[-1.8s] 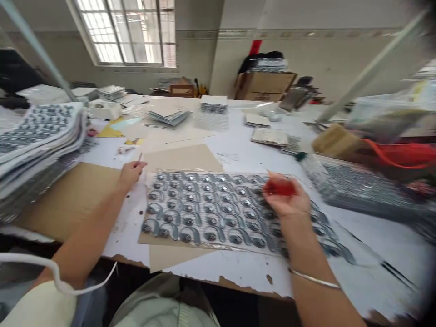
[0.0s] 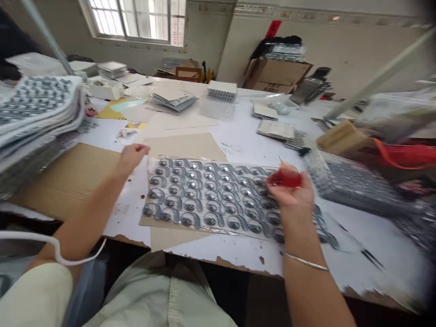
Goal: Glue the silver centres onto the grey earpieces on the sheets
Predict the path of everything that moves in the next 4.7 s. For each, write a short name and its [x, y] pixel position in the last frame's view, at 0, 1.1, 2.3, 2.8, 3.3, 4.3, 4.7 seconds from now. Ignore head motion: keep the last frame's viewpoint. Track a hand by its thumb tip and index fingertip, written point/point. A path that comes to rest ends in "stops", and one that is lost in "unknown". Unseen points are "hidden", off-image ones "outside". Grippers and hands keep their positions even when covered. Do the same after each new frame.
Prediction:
red glue bottle: [286, 178] [405, 238] [369, 248] [315, 207] [257, 161] [210, 182] [205, 184]
pink pick tool: [140, 150] hidden [135, 189] [93, 168] [177, 169] [177, 211] [177, 211]
sheet of grey earpieces: [228, 198] [228, 198] [225, 201] [205, 199] stops
right hand: [306, 174]/[296, 170] [429, 220]/[401, 225] [357, 218]/[360, 235] unknown

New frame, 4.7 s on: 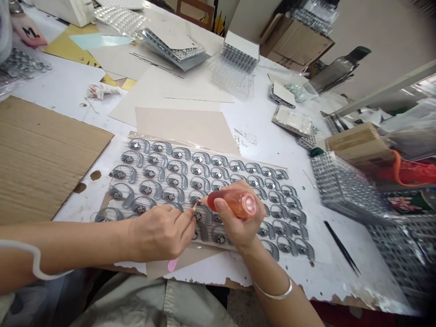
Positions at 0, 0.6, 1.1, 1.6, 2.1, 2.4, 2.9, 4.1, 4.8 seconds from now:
red glue bottle: [231, 203] [226, 203] [227, 202] [228, 202] [230, 200] [231, 201] [239, 205] [235, 209] [233, 213]
left hand: [190, 225]/[193, 220] [188, 229]/[193, 222] [187, 227]/[192, 221] [188, 228]/[192, 221] [188, 228]/[192, 221] [188, 227]/[193, 221] [189, 229]/[192, 220] [188, 228]/[192, 221] [182, 221]/[181, 221]
right hand: [215, 197]/[222, 196] [212, 197]/[218, 198] [213, 196]/[217, 198] [214, 195]/[216, 197] [216, 194]/[219, 198] [216, 195]/[221, 196] [224, 198]/[227, 202] [219, 202]/[228, 199] [217, 206]/[226, 203]

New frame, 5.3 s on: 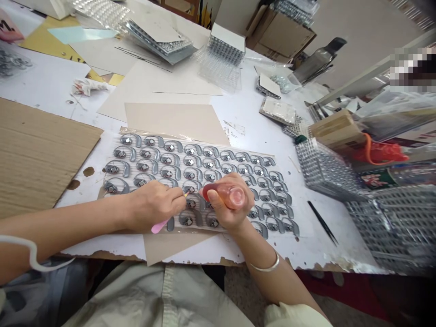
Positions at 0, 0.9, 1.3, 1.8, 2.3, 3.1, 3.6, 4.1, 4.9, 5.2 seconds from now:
red glue bottle: [223, 194] [221, 197] [224, 196] [220, 197] [219, 196] [270, 143] [235, 165] [221, 168] stops
pink pick tool: [170, 212] [168, 207] [169, 206] [168, 205] [168, 205] [181, 193] [179, 200] stops
left hand: [173, 206]/[176, 206] [172, 199]/[177, 203] [172, 199]/[176, 203] [173, 199]/[176, 202] [175, 198]/[177, 201] [191, 186]/[199, 185] [188, 192]/[192, 188] [184, 191]/[187, 190] stops
right hand: [209, 190]/[217, 187] [208, 193]/[215, 190] [211, 193]/[217, 188] [206, 193]/[213, 189] [206, 192]/[212, 189] [267, 138]/[263, 130] [224, 158]/[227, 160] [208, 163]/[213, 166] [205, 165]/[209, 169] [206, 165]/[208, 169]

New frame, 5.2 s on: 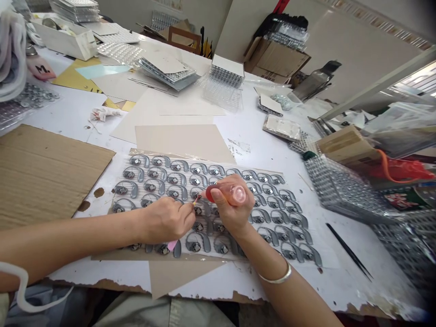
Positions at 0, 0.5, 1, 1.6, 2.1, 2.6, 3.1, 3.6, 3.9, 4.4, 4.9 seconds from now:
red glue bottle: [225, 193] [225, 194] [232, 195] [230, 195] [219, 198] [231, 200] [230, 200] [228, 201] [226, 202] [225, 203] [252, 189]
pink pick tool: [183, 223] [182, 223] [182, 223] [184, 223] [174, 228] [178, 217] [177, 215] [177, 210] [175, 204] stops
left hand: [189, 217]/[191, 214] [188, 217]/[191, 215] [188, 216]/[190, 214] [187, 215]/[191, 214] [169, 220]/[194, 215] [184, 210]/[188, 209] [182, 208]/[186, 208] [186, 206]/[189, 207] stops
right hand: [212, 188]/[214, 192] [212, 188]/[218, 191] [218, 189]/[220, 193] [216, 189]/[221, 192] [200, 192]/[215, 194] [215, 193]/[224, 199] [216, 193]/[221, 198] [214, 195]/[220, 200] [212, 196]/[219, 199] [210, 197]/[217, 198] [255, 179]/[250, 186]

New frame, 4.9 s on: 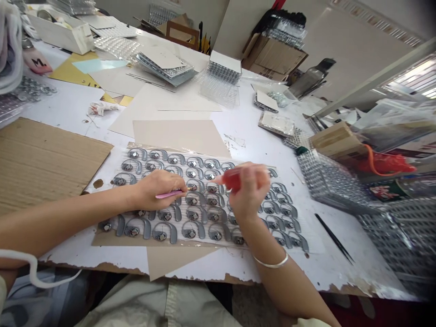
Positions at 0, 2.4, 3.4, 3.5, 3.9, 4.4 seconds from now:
red glue bottle: [243, 178] [359, 197] [213, 166] stops
pink pick tool: [172, 193] [180, 177] [180, 204] stops
left hand: [182, 192]/[187, 194] [195, 177]/[197, 174] [184, 197]/[183, 199] stops
right hand: [245, 168]/[241, 175] [380, 172]/[339, 184] [199, 166]/[204, 162] [198, 166]/[202, 163] [196, 166]/[201, 165] [196, 166]/[202, 167]

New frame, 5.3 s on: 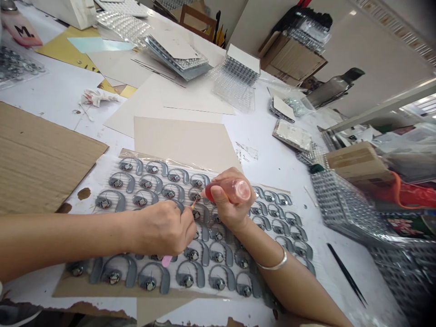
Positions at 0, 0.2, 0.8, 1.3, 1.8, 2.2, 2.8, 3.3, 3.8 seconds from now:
red glue bottle: [228, 190] [228, 191] [241, 184] [265, 179] [241, 210] [238, 210] [237, 211] [234, 217] [237, 216]
right hand: [211, 186]/[216, 189] [212, 186]/[217, 189] [233, 176]/[233, 182] [249, 172]/[252, 165] [223, 203]/[230, 196] [221, 204]/[226, 195] [218, 205]/[225, 196] [216, 210]/[223, 202] [220, 210]/[225, 201]

